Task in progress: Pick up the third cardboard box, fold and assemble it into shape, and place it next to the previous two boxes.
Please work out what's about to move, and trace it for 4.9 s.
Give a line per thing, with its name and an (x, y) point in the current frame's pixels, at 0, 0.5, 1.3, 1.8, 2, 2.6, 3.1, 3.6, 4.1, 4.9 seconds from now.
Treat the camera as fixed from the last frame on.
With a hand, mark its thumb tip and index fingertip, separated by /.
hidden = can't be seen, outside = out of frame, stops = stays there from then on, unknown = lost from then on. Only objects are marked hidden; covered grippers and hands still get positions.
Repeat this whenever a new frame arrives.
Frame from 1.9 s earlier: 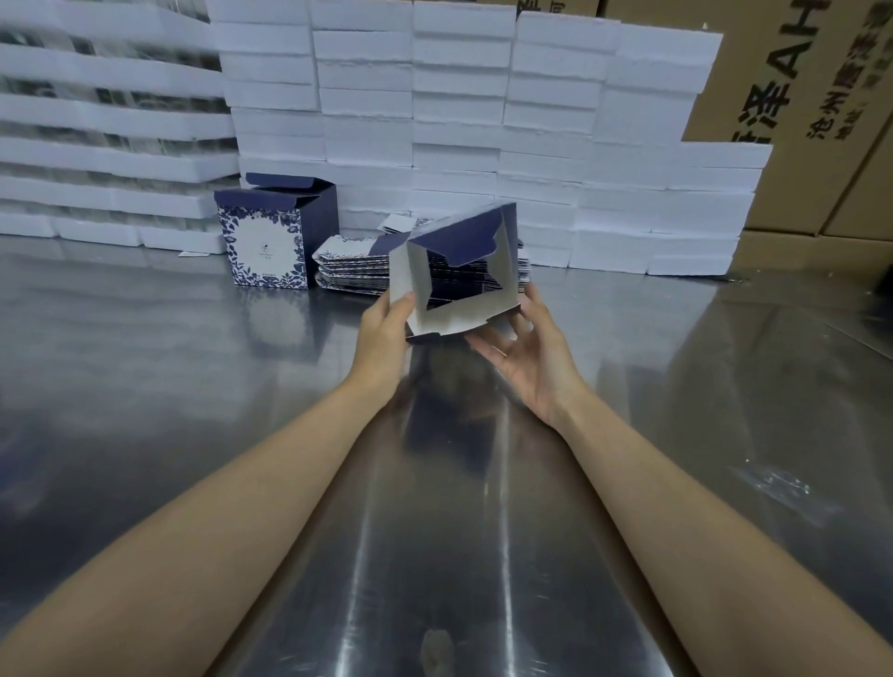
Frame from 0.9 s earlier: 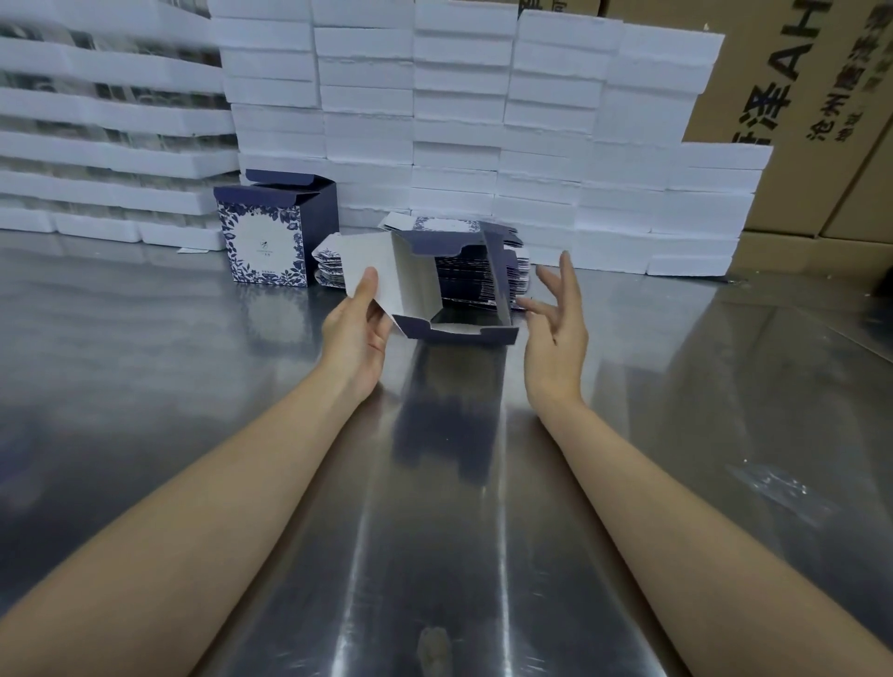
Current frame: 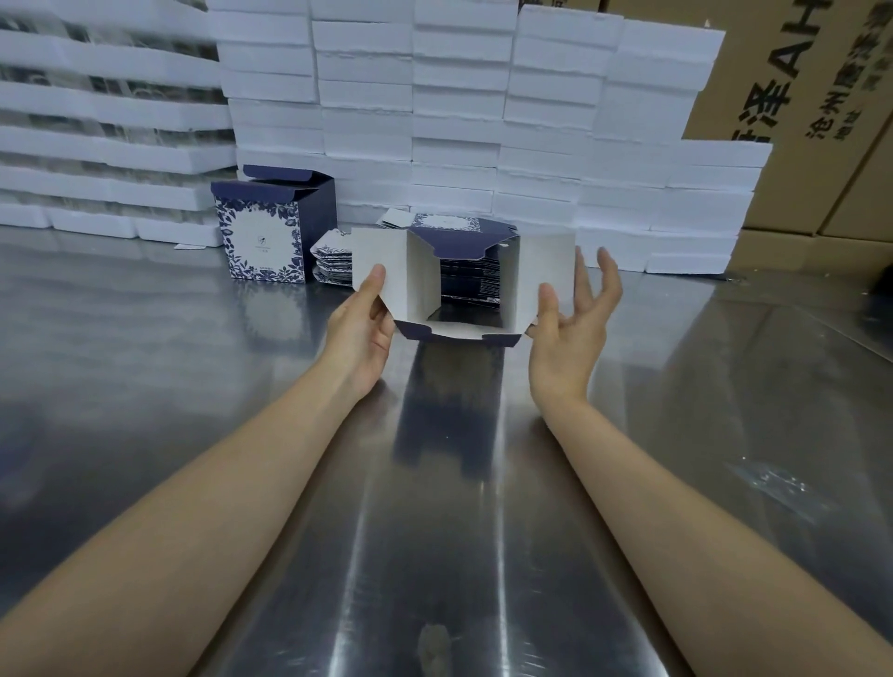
navy floral cardboard box: (460, 283) (441, 280) (455, 287) (452, 290) (450, 289) (449, 288) (471, 303) (457, 302) (458, 309) (460, 309)
left hand: (384, 271)/(396, 272) (362, 268)/(370, 265) (410, 304)/(406, 293) (425, 290)/(426, 263) (404, 284)/(419, 251) (403, 278)/(420, 245) (451, 299)/(456, 280) (413, 316)/(424, 263) (422, 318)/(418, 258) (444, 318)/(426, 267)
right hand: (550, 284)/(588, 248) (491, 317)/(496, 271) (495, 313)/(514, 267) (494, 317)/(500, 268) (497, 321)/(481, 277) (493, 325)/(471, 326) (486, 318)/(515, 267) (503, 325)/(489, 281) (474, 330)/(493, 269) (482, 319)/(491, 270)

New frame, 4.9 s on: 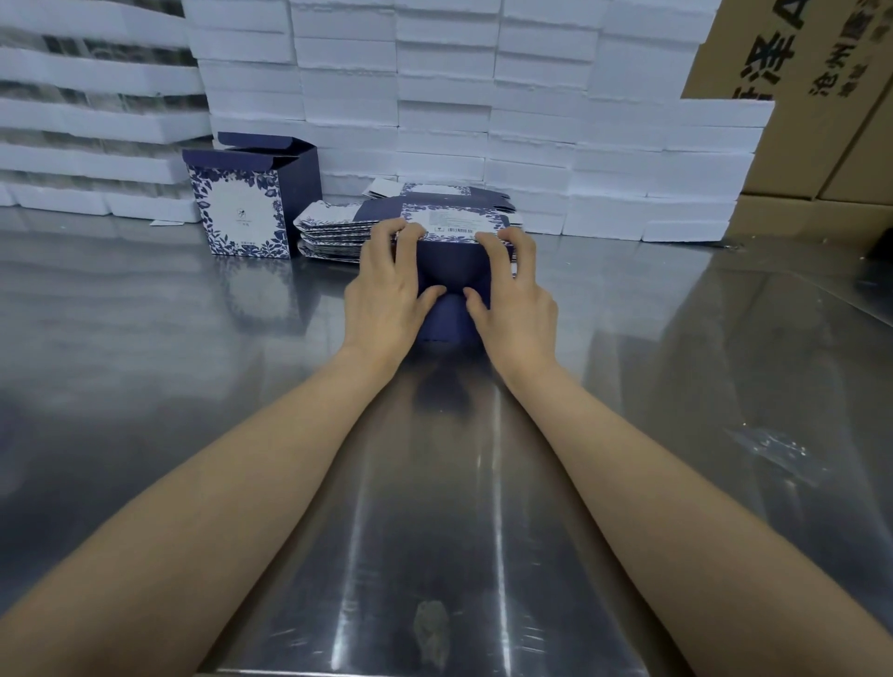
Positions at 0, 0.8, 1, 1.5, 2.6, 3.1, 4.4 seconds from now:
navy floral cardboard box: (452, 279) (450, 276) (452, 276) (456, 276) (458, 287) (454, 285) (494, 299)
left hand: (435, 289)/(415, 236) (429, 292)/(416, 238) (432, 291)/(417, 237) (400, 249)/(384, 219) (380, 251)/(401, 241) (383, 250)/(385, 248) (407, 249)/(426, 256)
right hand: (475, 289)/(484, 237) (476, 284)/(485, 233) (479, 281)/(488, 233) (530, 256)/(541, 223) (527, 250)/(507, 244) (530, 258)/(527, 255) (462, 280)/(470, 285)

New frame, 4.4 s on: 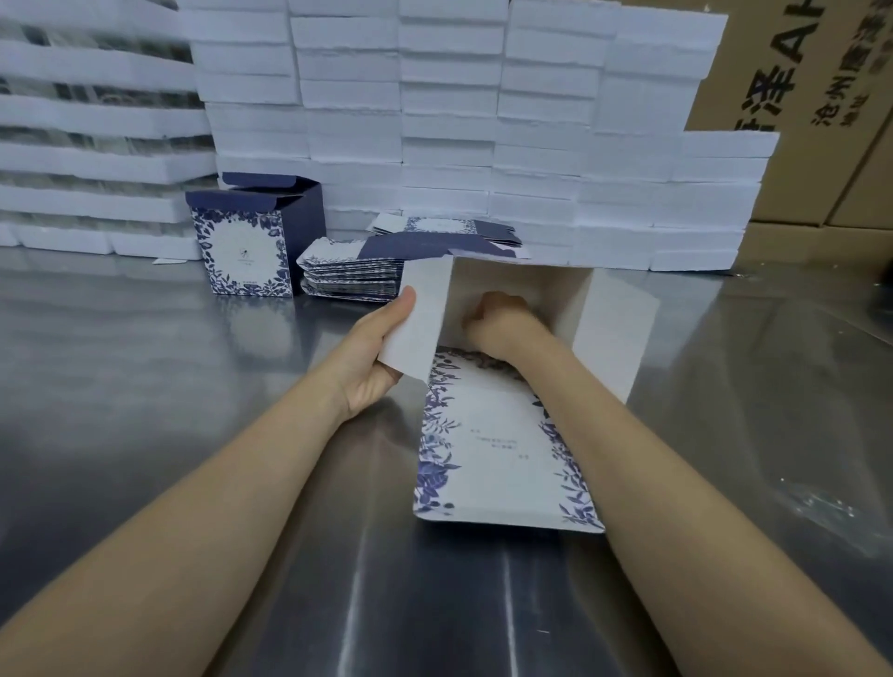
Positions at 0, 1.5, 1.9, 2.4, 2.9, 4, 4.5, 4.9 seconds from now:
navy floral cardboard box: (505, 342) (453, 315) (458, 312) (439, 324) (440, 331) (450, 326) (447, 327) (441, 322)
left hand: (414, 294)/(434, 301) (351, 276)/(408, 282) (400, 298)/(371, 266) (426, 288)/(418, 267) (383, 261)/(397, 297) (388, 292)/(389, 251) (381, 283)/(386, 258) (369, 276)/(387, 257)
right hand: (470, 321)/(478, 325) (537, 253)/(536, 266) (514, 257)/(534, 236) (482, 267)/(465, 256) (493, 267)/(493, 301) (509, 270)/(488, 243) (477, 246)/(467, 265) (447, 292)/(445, 255)

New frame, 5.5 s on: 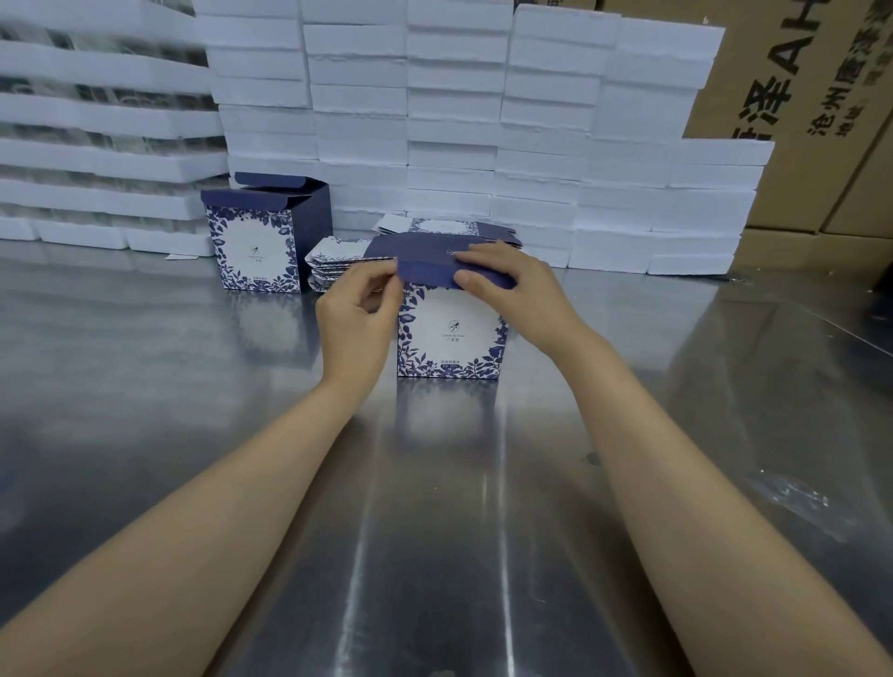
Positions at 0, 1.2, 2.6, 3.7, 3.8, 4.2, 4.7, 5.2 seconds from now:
navy floral cardboard box: (449, 310) (448, 309) (443, 316) (440, 304) (441, 300) (435, 270) (433, 315) (343, 292)
left hand: (388, 280)/(397, 266) (442, 267)/(444, 273) (438, 290)/(435, 272) (406, 318)/(402, 289) (405, 310)/(404, 287) (380, 261)/(373, 223) (421, 276)/(417, 268) (399, 301)/(307, 255)
right hand: (458, 273)/(454, 253) (466, 267)/(458, 275) (456, 296)/(461, 275) (466, 329)/(488, 267) (471, 321)/(492, 267) (496, 226)/(489, 204) (458, 270)/(457, 261) (423, 357)/(400, 287)

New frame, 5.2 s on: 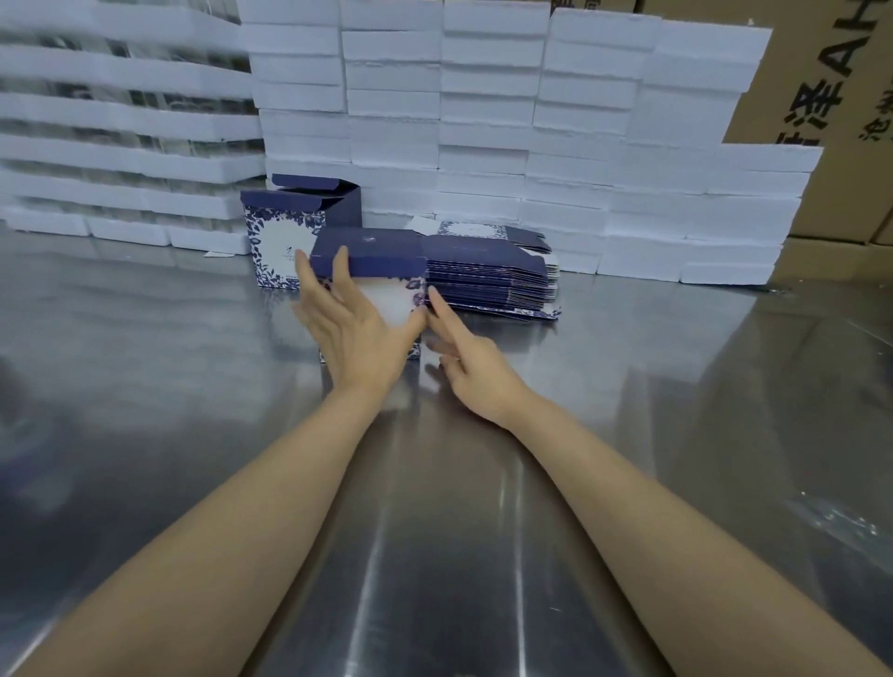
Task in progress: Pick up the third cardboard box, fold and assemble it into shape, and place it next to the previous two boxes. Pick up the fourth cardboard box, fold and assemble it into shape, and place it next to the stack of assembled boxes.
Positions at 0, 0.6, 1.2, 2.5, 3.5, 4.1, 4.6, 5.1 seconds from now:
navy floral cardboard box: (373, 293) (261, 271) (255, 263) stops
navy floral cardboard box: (467, 251) (467, 251) (467, 251) (467, 251) (438, 249) (429, 197) (509, 280) (509, 292)
left hand: (428, 304)/(340, 255) (318, 297)/(205, 255) (340, 278)/(274, 233) (419, 308)/(414, 291) (418, 308)/(414, 294) (414, 280)/(407, 284) (352, 280)/(390, 292) (404, 332)/(409, 300)
right hand: (449, 360)/(429, 290) (438, 373)/(407, 336) (460, 350)/(434, 339) (477, 290)/(479, 255) (476, 291)/(473, 259) (493, 286)/(482, 252) (578, 345)/(606, 295) (584, 303)/(554, 293)

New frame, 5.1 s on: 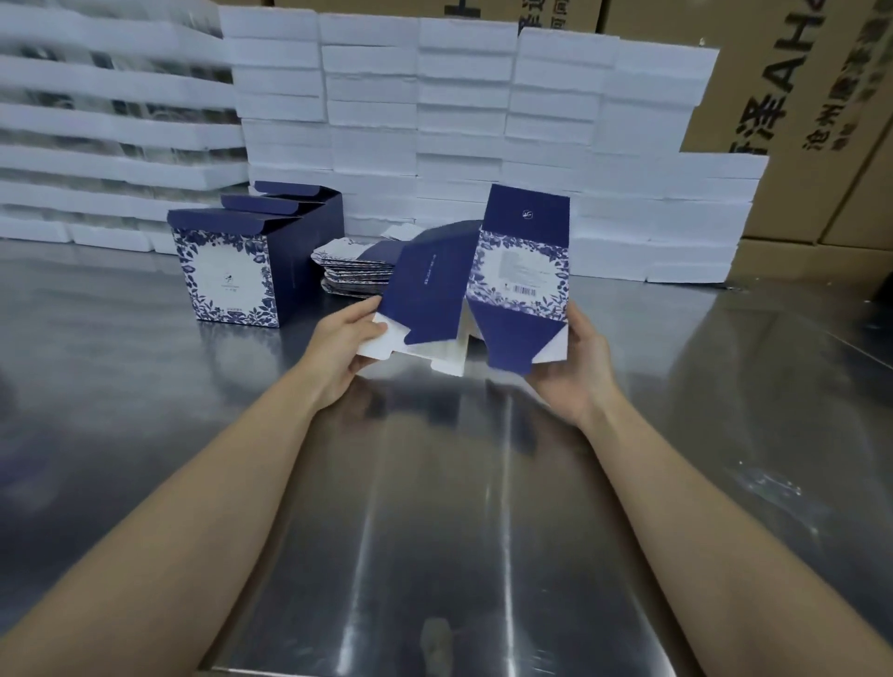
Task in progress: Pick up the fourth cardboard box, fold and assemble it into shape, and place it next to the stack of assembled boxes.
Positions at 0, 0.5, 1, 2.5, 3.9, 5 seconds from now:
navy floral cardboard box: (474, 286) (429, 319) (414, 317) (459, 289) (478, 293) (468, 294)
left hand: (384, 329)/(388, 298) (388, 330)/(412, 330) (380, 299)/(432, 317) (399, 288)/(399, 298) (427, 310)/(436, 308) (413, 313)/(410, 255)
right hand: (548, 298)/(522, 289) (450, 346)/(452, 301) (482, 320)/(486, 296) (547, 297)/(514, 300) (518, 308)/(544, 300) (502, 327)/(524, 274)

